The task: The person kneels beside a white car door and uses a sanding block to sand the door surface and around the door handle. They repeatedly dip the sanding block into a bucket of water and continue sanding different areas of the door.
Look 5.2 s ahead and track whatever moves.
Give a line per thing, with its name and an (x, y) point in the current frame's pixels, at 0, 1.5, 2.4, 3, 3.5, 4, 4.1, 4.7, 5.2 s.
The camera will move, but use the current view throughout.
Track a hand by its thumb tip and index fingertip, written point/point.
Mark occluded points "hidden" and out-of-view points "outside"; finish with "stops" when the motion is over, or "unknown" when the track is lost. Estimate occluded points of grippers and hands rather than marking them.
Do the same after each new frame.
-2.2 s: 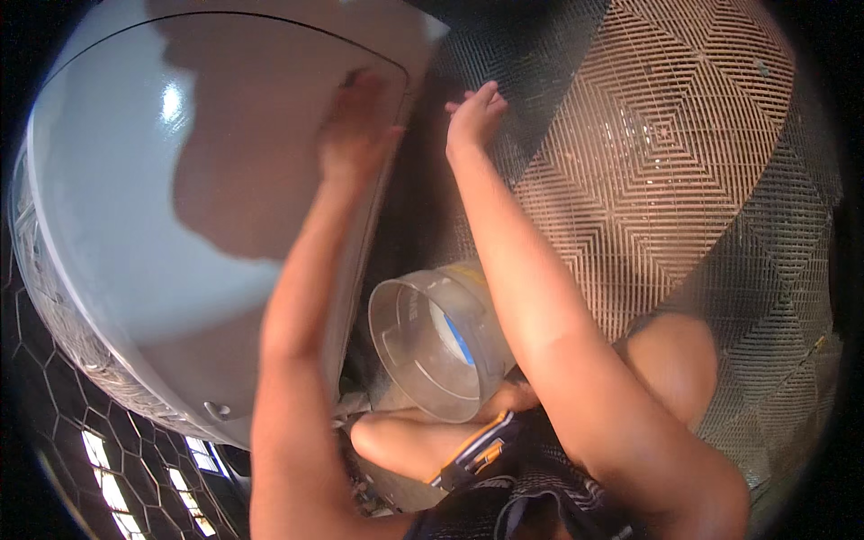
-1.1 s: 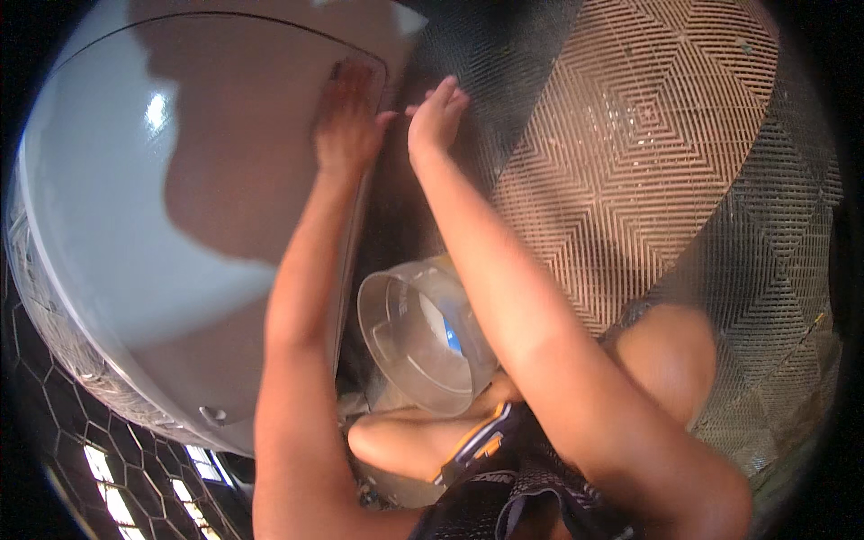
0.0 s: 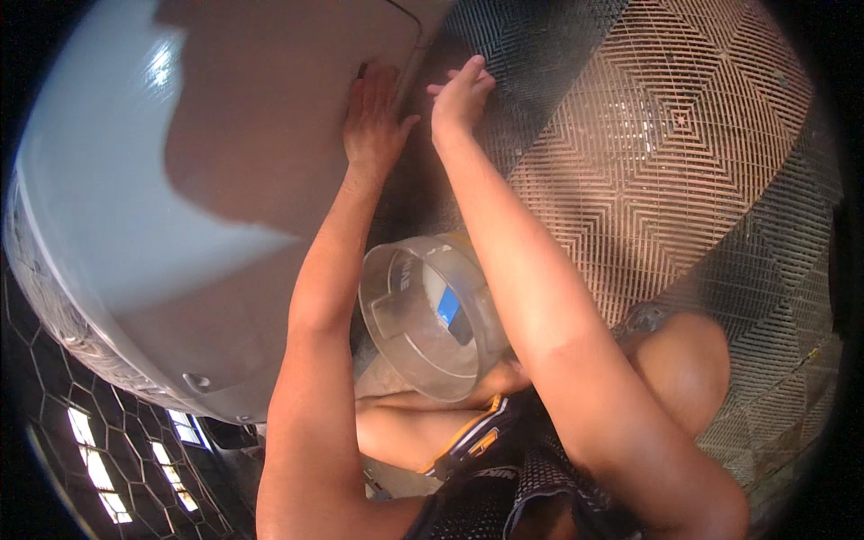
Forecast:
black sandpaper sheet: (373, 86) hidden (406, 315) (348, 263) (212, 9) outside outside (376, 27) (201, 8)
left hand: (418, 116)/(399, 68) (413, 305)/(433, 294) (397, 324)/(413, 301) (340, 265)/(331, 234) (404, 249)/(379, 223) (395, 259)/(375, 232) (393, 260)/(373, 235) (393, 261)/(374, 234) (391, 266)/(372, 241)
right hand: (483, 54)/(469, 65) (337, 232)/(360, 235) (344, 47)/(397, 20) (330, 308)/(334, 243) (176, 30)/outside (252, 3)/outside (214, 10)/outside (334, 15)/outside (191, 50)/outside

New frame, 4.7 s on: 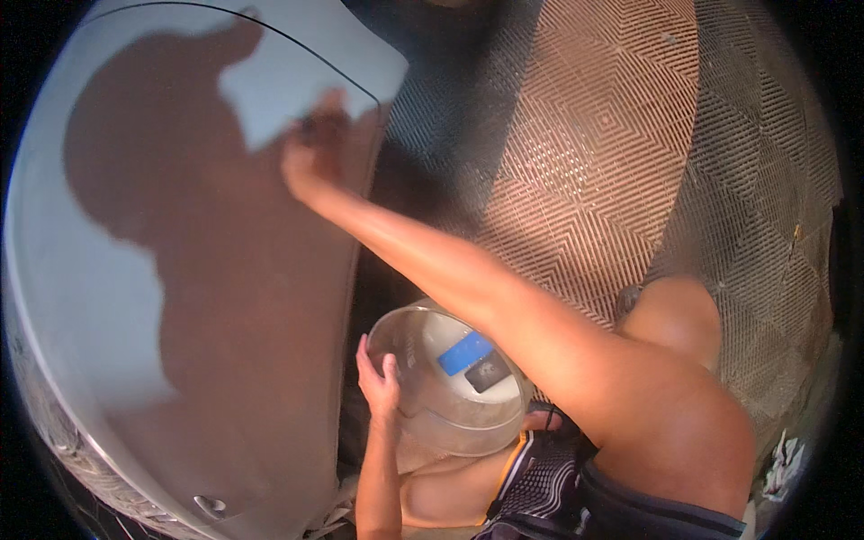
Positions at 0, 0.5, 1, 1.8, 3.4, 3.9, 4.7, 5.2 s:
black sandpaper sheet: (321, 131) (174, 114) (196, 93) (240, 93) (237, 125) (335, 144) (369, 370) (468, 318)
left hand: (390, 355)/(363, 337) (390, 362)/(364, 344) (389, 358)/(363, 342) (386, 359)/(362, 343) (385, 360)/(365, 346) (390, 355)/(366, 345) (366, 377)/(382, 353) (478, 312)/(477, 314)
right hand: (284, 125)/(326, 86) (165, 160)/(175, 74) (168, 150)/(164, 75) (214, 134)/(228, 66) (223, 162)/(245, 98) (303, 149)/(339, 109) (373, 371)/(386, 366) (485, 297)/(484, 287)

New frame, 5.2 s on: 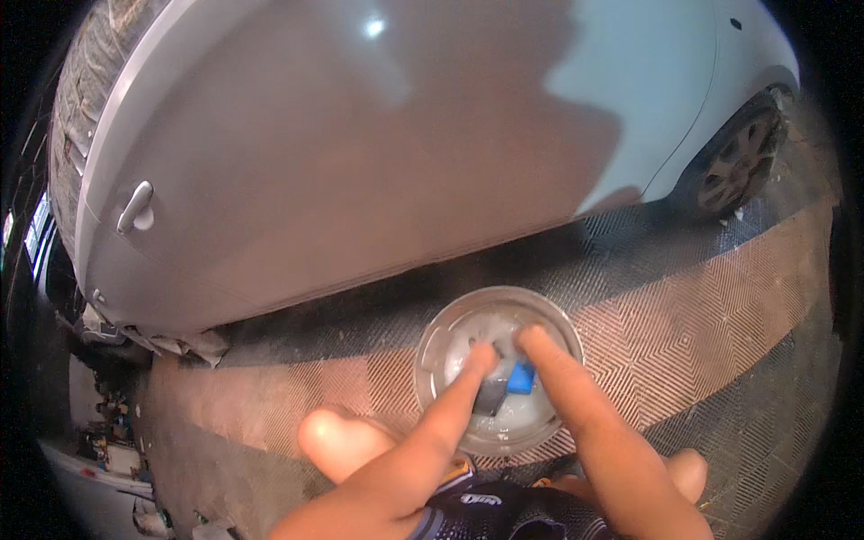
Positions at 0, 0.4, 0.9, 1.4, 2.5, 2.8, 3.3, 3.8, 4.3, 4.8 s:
black sandpaper sheet: (489, 350) (445, 169) (287, 157) (438, 199) (595, 162) (461, 134) (452, 141) (556, 130) (589, 166) (587, 179)
left hand: (501, 354)/(495, 355) (487, 164)/(492, 133) (347, 155)/(281, 125) (451, 234)/(456, 198) (590, 208)/(612, 166) (501, 175)/(488, 113) (492, 184)/(489, 126) (560, 193)/(577, 136) (577, 218)/(606, 174) (568, 225)/(597, 182)
right hand: (519, 353)/(521, 347) (497, 341)/(495, 336) (502, 334)/(503, 331) (491, 333)/(492, 331) (452, 336)/(449, 329) (459, 326)/(456, 319) (453, 324)/(450, 318) (454, 325)/(451, 319) (448, 332)/(444, 325) (443, 335)/(440, 328)

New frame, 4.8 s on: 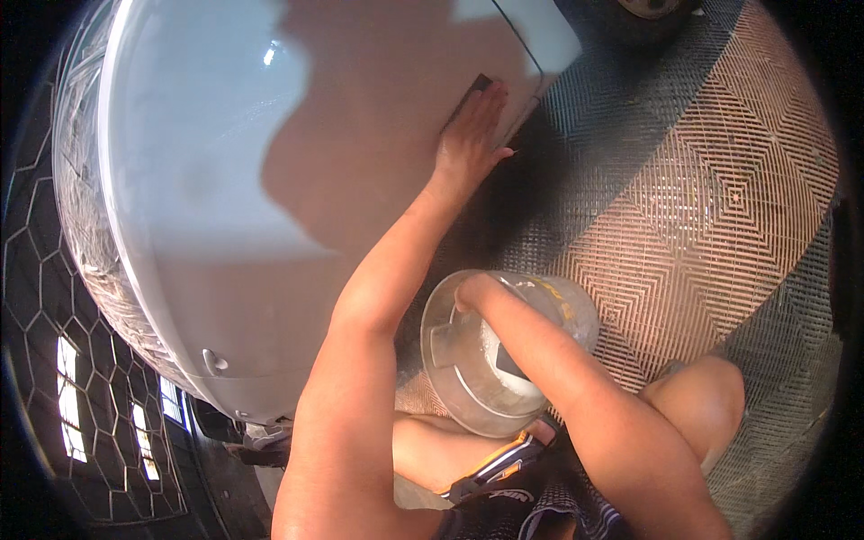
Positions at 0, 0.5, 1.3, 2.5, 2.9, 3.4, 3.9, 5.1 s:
black sandpaper sheet: (473, 103) (463, 96) (399, 93) (333, 48) (471, 62) (469, 71) (444, 103) (407, 193)
left hand: (496, 159)/(481, 97) (508, 139)/(476, 83) (465, 138)/(424, 82) (420, 96)/(372, 34) (498, 114)/(487, 52) (498, 115)/(483, 51) (478, 134)/(460, 79) (449, 327)/(422, 316)

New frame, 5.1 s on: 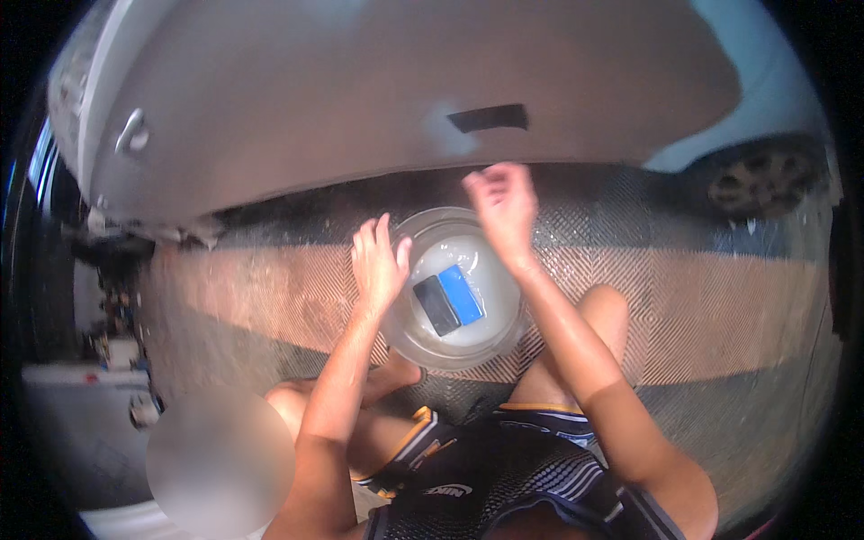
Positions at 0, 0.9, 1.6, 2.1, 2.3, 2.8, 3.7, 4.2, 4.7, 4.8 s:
black sandpaper sheet: (489, 119) (480, 218) (370, 275) (302, 247) (270, 233) (185, 194) (129, 130) (141, 110) (134, 136) (137, 143)
clear plastic bucket: (451, 289) (447, 285) (329, 295) stops
left hand: (404, 241)/(386, 215) (402, 283)/(394, 250) (343, 312)/(321, 268) (383, 272)/(384, 270) (392, 284)/(396, 287) (168, 199)/(182, 187) (116, 116)/(119, 130) (127, 104)/(128, 120) (120, 130)/(125, 139) (116, 145)/(123, 148)
right hand: (471, 179)/(490, 173) (500, 231)/(510, 236) (378, 265)/(381, 255) (419, 297)/(428, 300) (412, 303)/(423, 306) (151, 79)/(141, 97) (122, 81)/(108, 95) (134, 68)/(112, 84) (126, 78)/(102, 88) (126, 79)/(105, 87)

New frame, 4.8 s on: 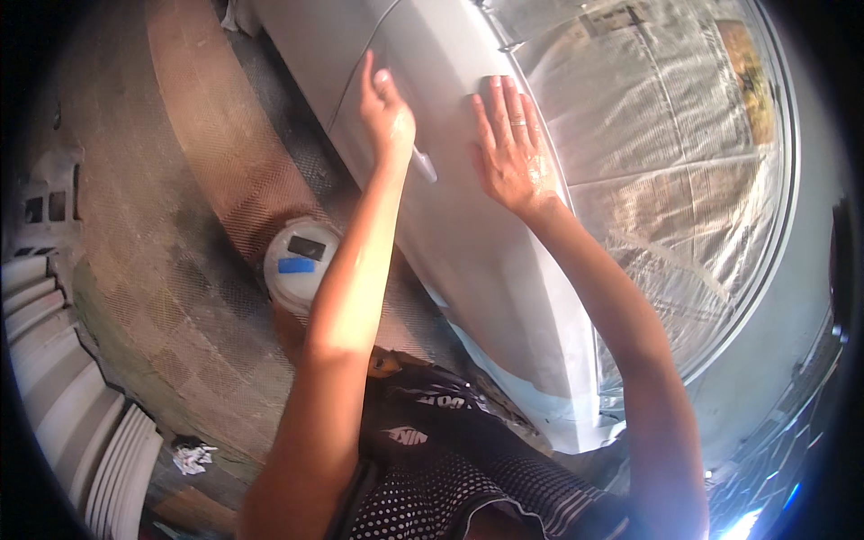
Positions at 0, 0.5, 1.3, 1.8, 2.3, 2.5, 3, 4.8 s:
black sandpaper sheet: (381, 81) (501, 155) (438, 38) (424, 18) outside (435, 29) (452, 62) (441, 74)
left hand: (381, 70)/(372, 54) (517, 142)/(485, 135) (466, 43)/(442, 46) (434, 3)/(417, 4) (443, 1)/(416, 1) (455, 23)/(425, 25) (481, 71)/(446, 75) (453, 57)/(429, 61)
right hand: (476, 145)/(477, 93) (535, 274)/(534, 243) (532, 296)/(535, 266) (531, 301)/(534, 269) (535, 303)/(537, 271) (534, 307)/(537, 274) (526, 304)/(532, 269) (518, 282)/(522, 253)

